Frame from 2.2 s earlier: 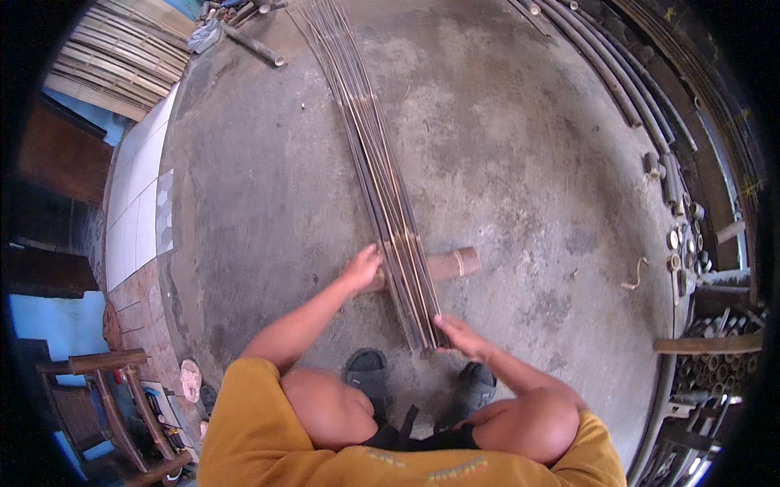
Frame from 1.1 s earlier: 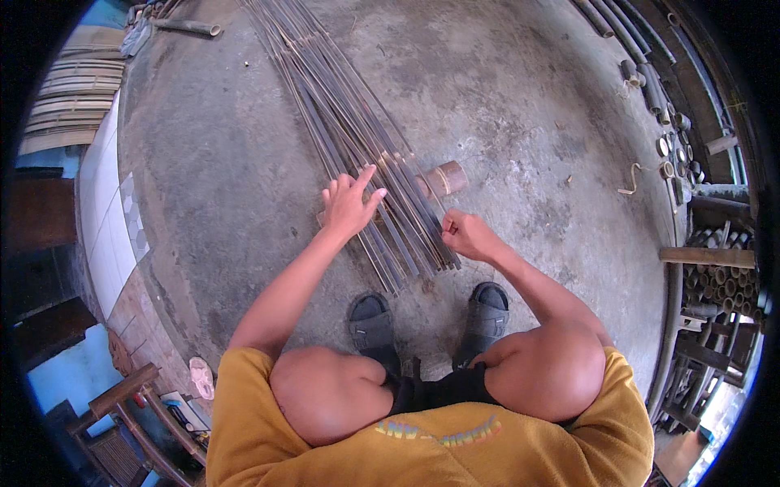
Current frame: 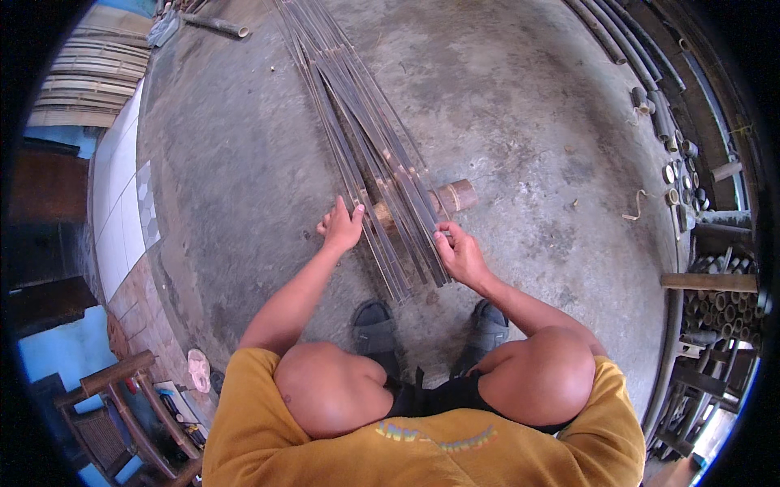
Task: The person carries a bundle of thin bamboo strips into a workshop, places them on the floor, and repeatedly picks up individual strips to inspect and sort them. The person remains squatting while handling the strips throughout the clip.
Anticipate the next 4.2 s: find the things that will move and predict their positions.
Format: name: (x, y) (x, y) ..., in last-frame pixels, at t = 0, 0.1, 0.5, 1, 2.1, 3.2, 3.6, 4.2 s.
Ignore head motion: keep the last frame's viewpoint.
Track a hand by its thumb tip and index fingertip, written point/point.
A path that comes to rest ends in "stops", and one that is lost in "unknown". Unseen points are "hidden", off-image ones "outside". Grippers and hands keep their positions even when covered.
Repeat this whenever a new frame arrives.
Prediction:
bundle of thin bamboo strips: (360, 134) (370, 133) (369, 127) (373, 132) (363, 113) (360, 128) (351, 94) (340, 88)
left hand: (365, 208)/(347, 199) (366, 209)/(351, 204) (404, 212)/(399, 181) (417, 202)/(399, 190) (399, 183)/(404, 187) (394, 193)/(393, 196) (383, 158)/(381, 163) (371, 164)/(372, 171)
right hand: (441, 234)/(443, 227) (445, 232)/(444, 228) (457, 239)/(458, 235) (448, 258)/(453, 250) (435, 240)/(434, 222) (450, 250)/(459, 246) (432, 240)/(431, 225) (434, 227)/(432, 208)

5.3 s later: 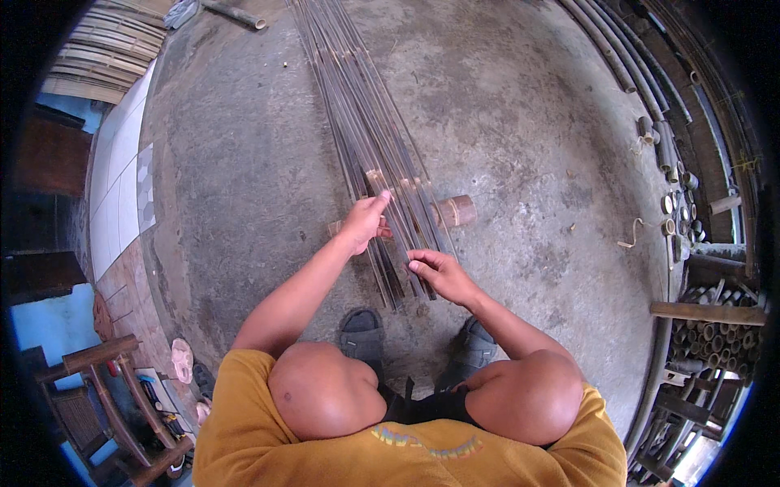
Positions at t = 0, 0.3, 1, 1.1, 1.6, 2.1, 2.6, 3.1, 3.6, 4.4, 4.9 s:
bundle of thin bamboo strips: (366, 140) (367, 138) (367, 141) (369, 141) (370, 143) (373, 138) (362, 107) (351, 100) (364, 132) (373, 150) (372, 148)
left hand: (386, 190)/(395, 203) (382, 193)/(389, 206) (354, 198)/(356, 206) (354, 198)/(356, 205) (357, 197)/(360, 205) (362, 195)/(364, 204) (391, 201)/(393, 208) (411, 208)/(415, 215) (392, 210)/(396, 217) (386, 207)/(394, 216) (394, 213)/(394, 217)
right hand: (412, 268)/(407, 255) (409, 270)/(409, 271) (449, 269)/(454, 249) (455, 265)/(461, 243) (431, 283)/(435, 276) (457, 270)/(456, 253) (438, 262)/(441, 260) (443, 239)/(439, 231) (423, 259)/(419, 253) (420, 292)/(421, 290) (418, 284)/(421, 275)

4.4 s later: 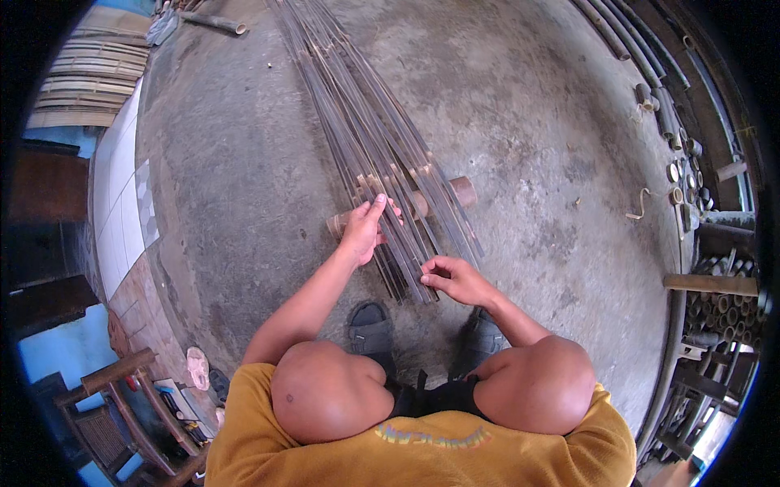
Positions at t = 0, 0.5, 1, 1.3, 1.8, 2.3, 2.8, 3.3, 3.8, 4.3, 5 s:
bundle of thin bamboo strips: (363, 140) (363, 138) (357, 134) (359, 135) (358, 133) (347, 120) (344, 115) (357, 146) stops
pale bamboo strip: hidden hidden hidden hidden hidden (401, 94) (413, 104) stops
left hand: (383, 196)/(392, 204) (391, 201)/(392, 206) (374, 201)/(375, 199) (356, 209)/(359, 206) (354, 211)/(357, 209) (373, 211)/(375, 209) (385, 209)/(388, 209) (387, 207)/(389, 207) (369, 196)/(388, 207) (379, 198)/(394, 209) (384, 202)/(390, 207)
right hand: (424, 280)/(426, 277) (422, 272)/(424, 263) (413, 277)/(413, 266) (477, 230)/(481, 224) (471, 250)/(470, 237) (452, 236)/(455, 228) (439, 253)/(436, 238) (431, 264)/(427, 255) (420, 282)/(419, 280) (420, 281)/(419, 270) (420, 279)/(416, 270)

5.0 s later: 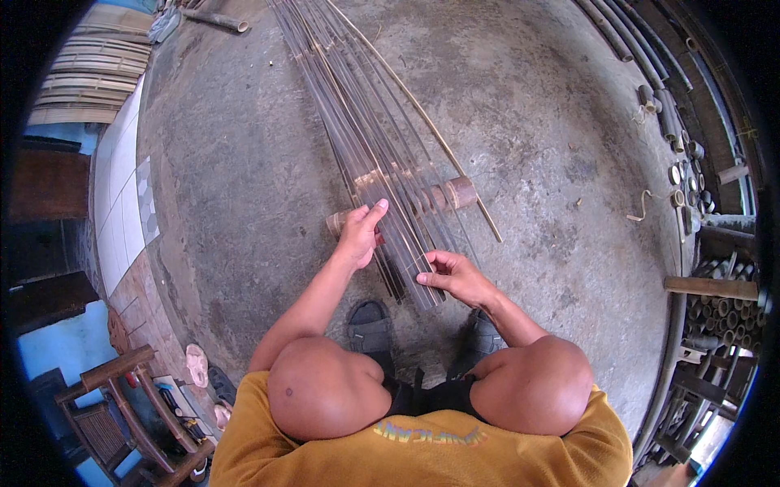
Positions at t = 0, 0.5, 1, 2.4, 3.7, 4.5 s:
bundle of thin bamboo strips: (353, 144) (354, 144) (353, 122) (337, 103) (349, 100) (348, 109)
thin bamboo strip: hidden hidden (464, 119) (490, 20) (491, 98) (491, 98)
thin bamboo strip: hidden hidden hidden hidden (396, 52) (510, 26)
left hand: (383, 201)/(390, 206) (384, 203)/(388, 208) (382, 208)/(386, 212) (396, 213)/(403, 217) (393, 211)/(401, 214) (389, 215)/(399, 217)
right hand: (419, 279)/(416, 270) (416, 283)/(414, 273) (487, 212)/(482, 200) (505, 207)/(505, 197) (480, 226)/(478, 210) (546, 180)/(548, 170)

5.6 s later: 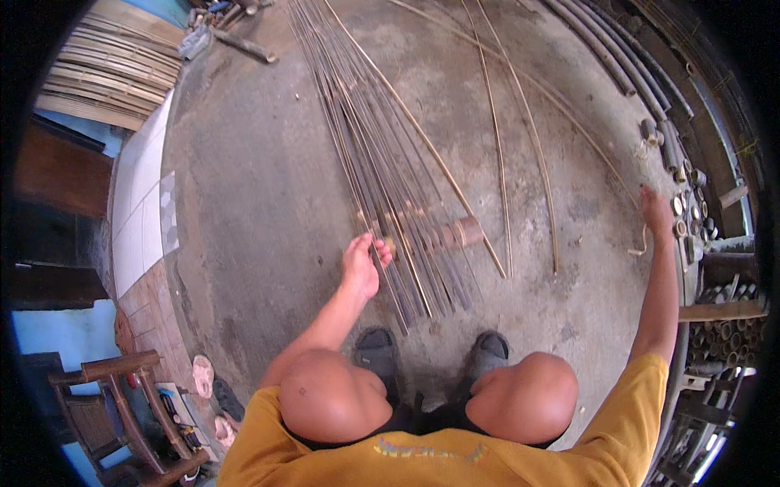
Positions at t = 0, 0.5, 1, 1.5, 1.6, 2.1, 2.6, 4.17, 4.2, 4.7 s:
bundle of thin bamboo strips: (372, 164) (376, 179) (379, 178) (378, 180) (376, 181) (377, 180) (377, 178) (385, 188) (385, 190) (374, 183)
thin bamboo strip: (563, 103) (563, 143) stops
pale bamboo strip: (414, 124) (414, 124) (414, 124) (414, 124) (414, 124) (414, 124) (414, 124) (414, 124) (414, 124) (430, 147)
left hand: (366, 235)/(371, 236) (412, 242)/(413, 233) (429, 261)/(412, 248) (420, 264)/(401, 246) (418, 263)/(399, 245) (414, 250)/(402, 245) (409, 248)/(407, 245) (424, 251)/(426, 257) (423, 252)/(426, 258) (379, 241)/(386, 243)
right hand: (644, 190)/(645, 186) (463, 287)/(456, 284) (464, 274)/(470, 272) (449, 296)/(459, 293) (447, 297)/(455, 293) (437, 299)/(436, 300) (446, 295)/(444, 297) (446, 282)/(434, 283) (446, 283)/(434, 284) (496, 263)/(492, 264)

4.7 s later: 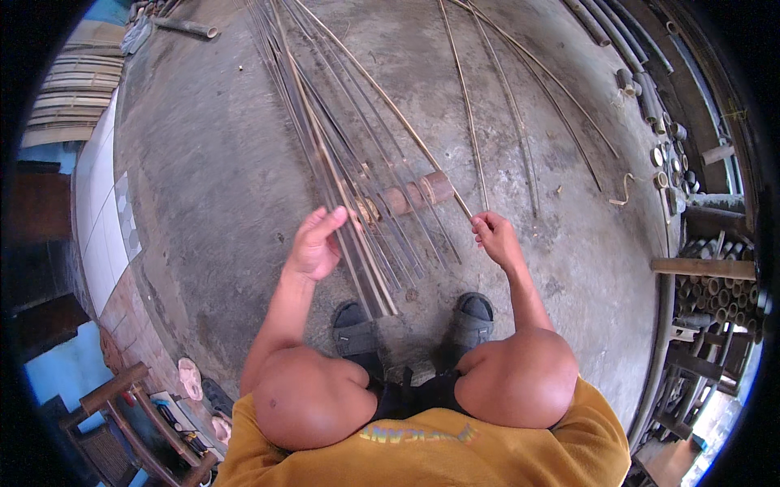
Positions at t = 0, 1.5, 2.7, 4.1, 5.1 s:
bundle of thin bamboo strips: (327, 146) (307, 159) (308, 166) (332, 153) (333, 147)
pale bamboo strip: (385, 97) (361, 111) hidden hidden hidden
left hand: (339, 211)/(348, 212) (297, 225)/(305, 226) (306, 238)/(315, 230) (333, 231)/(340, 225) (333, 231)/(340, 224)
right hand: (473, 221)/(469, 221) (432, 255)/(430, 248) (393, 291)/(387, 273) (429, 264)/(429, 260) (439, 255)/(439, 234)

